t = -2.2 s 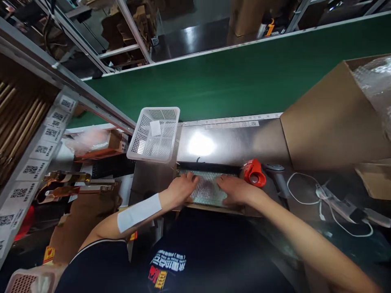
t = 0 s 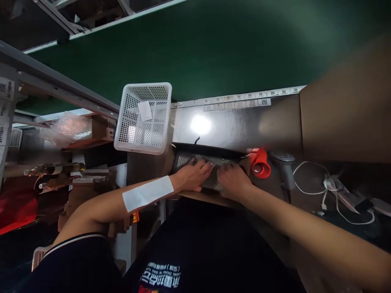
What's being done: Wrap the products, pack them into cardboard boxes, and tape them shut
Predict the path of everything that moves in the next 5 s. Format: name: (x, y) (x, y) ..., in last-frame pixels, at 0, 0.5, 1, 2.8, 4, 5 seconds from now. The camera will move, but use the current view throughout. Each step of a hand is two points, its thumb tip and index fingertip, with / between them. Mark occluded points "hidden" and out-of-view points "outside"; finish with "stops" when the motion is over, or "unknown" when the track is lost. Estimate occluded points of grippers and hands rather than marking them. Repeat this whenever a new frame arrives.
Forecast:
small brown cardboard box: (211, 175) (214, 173) (214, 167) (211, 172) (208, 169) (206, 180)
bubble-wrapped green product: (211, 173) (213, 170) (213, 167) (207, 170) (202, 172) (205, 176)
flat black paper bag with cord handles: (210, 151) (210, 151) (210, 151) hidden (210, 151) (206, 159)
left hand: (201, 187)/(213, 168) (203, 188)/(214, 166) (202, 181)/(211, 163) (188, 180)/(197, 157) (189, 146)/(193, 145) (167, 155)/(177, 154)
right hand: (223, 187)/(221, 174) (223, 183)/(221, 181) (225, 178)/(226, 181) unknown

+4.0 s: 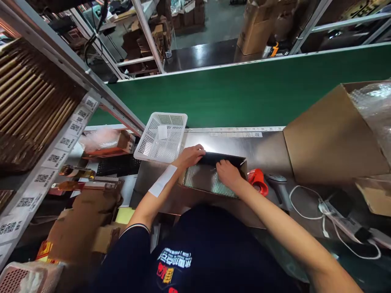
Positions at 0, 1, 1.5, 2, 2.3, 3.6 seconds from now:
small brown cardboard box: (214, 177) (213, 183) (219, 164) (216, 168) (220, 163) (222, 160)
left hand: (201, 156)/(203, 156) (185, 159)/(190, 162) (190, 149)/(188, 141) unknown

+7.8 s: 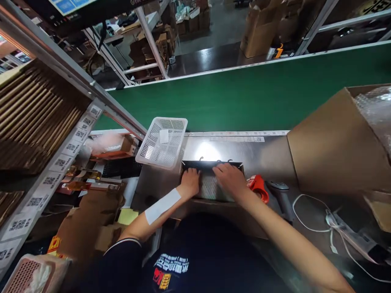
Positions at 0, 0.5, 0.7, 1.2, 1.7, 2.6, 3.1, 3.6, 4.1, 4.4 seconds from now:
small brown cardboard box: (214, 185) (218, 188) (219, 184) (218, 176) (217, 181) stops
bubble-wrapped green product: (211, 187) (218, 190) (217, 188) (219, 181) (216, 195) stops
flat black paper bag with cord handles: (211, 167) (211, 168) (213, 165) (214, 160) (214, 169) (213, 179) (212, 175) (213, 174) (216, 173) (215, 177)
left hand: (197, 179)/(197, 174) (201, 187)/(199, 177) (202, 182)/(201, 176) (201, 181)/(199, 174) (204, 179)/(206, 161) (213, 199)/(206, 181) (205, 187)/(200, 177) (204, 186)/(201, 174) (202, 193)/(208, 174) (204, 193)/(208, 176)
right hand: (218, 173)/(215, 174) (215, 170)/(214, 175) (215, 167)/(217, 172) (215, 161)/(213, 161) (225, 179)/(218, 166) (225, 190)/(217, 180) (215, 184)/(208, 176) (217, 184)/(207, 173) (234, 179)/(227, 168) (235, 180)/(239, 168)

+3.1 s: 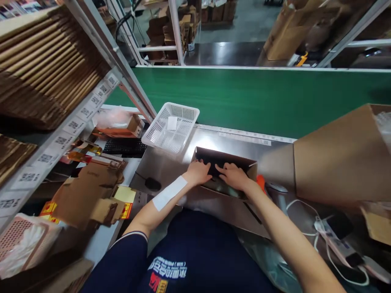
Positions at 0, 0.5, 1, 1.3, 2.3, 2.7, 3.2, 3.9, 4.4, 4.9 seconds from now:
small brown cardboard box: (224, 174) (224, 174) (224, 174) (221, 175) (220, 178) (219, 178) (218, 175) (216, 176) stops
flat black paper bag with cord handles: (221, 166) (221, 166) (225, 165) (223, 169) hidden hidden (219, 175) hidden hidden hidden
left hand: (212, 176)/(208, 167) (211, 176)/(208, 164) (207, 182)/(215, 165) (209, 182)/(214, 167) (222, 187)/(236, 183) (218, 187)/(226, 192) (212, 167)/(207, 160) (206, 165)/(197, 150) (205, 166)/(197, 152) (204, 168)/(196, 155)
right hand: (222, 175)/(215, 167) (223, 176)/(214, 164) (244, 172)/(238, 162) (243, 174)/(246, 165) (255, 153)/(258, 147) unknown

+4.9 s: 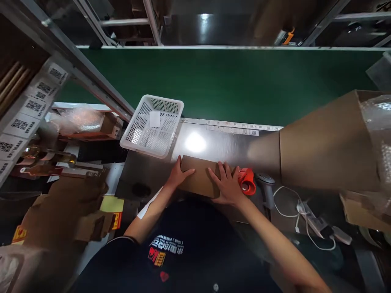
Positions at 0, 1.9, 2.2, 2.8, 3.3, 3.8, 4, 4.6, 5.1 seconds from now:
small brown cardboard box: (205, 178) (214, 180) (216, 181) (216, 181) (216, 181) (216, 181) (216, 181) (210, 180) (209, 182)
orange tape dispenser: (247, 181) hidden (216, 182) (214, 180) (213, 180) (212, 179) (213, 179) (212, 181) (214, 185)
left hand: (193, 171)/(183, 157) (191, 168)/(184, 159) (180, 168)/(192, 175) (182, 174)/(190, 175) (186, 170)/(186, 177) (166, 165)/(168, 170) (175, 167)/(176, 175) (173, 178)/(179, 167) (188, 182)/(187, 166)

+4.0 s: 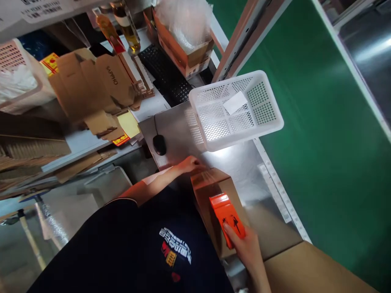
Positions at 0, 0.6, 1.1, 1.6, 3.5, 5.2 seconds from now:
small brown cardboard box: (219, 208) (220, 212) (220, 215) (217, 211) (225, 203) (226, 214)
orange tape dispenser: (227, 218) (226, 219) (235, 240) (239, 264) outside (247, 259)
left hand: (209, 169)/(200, 172) (202, 181)/(212, 173) (210, 200)/(221, 183) (203, 214)/(217, 204) (225, 224)/(252, 219) (227, 191)/(216, 187)
right hand: (223, 223)/(230, 237) (223, 225)/(229, 237) (237, 253)/(239, 260) (238, 272)/(240, 274) outside/(209, 288) (247, 269)/(244, 270)

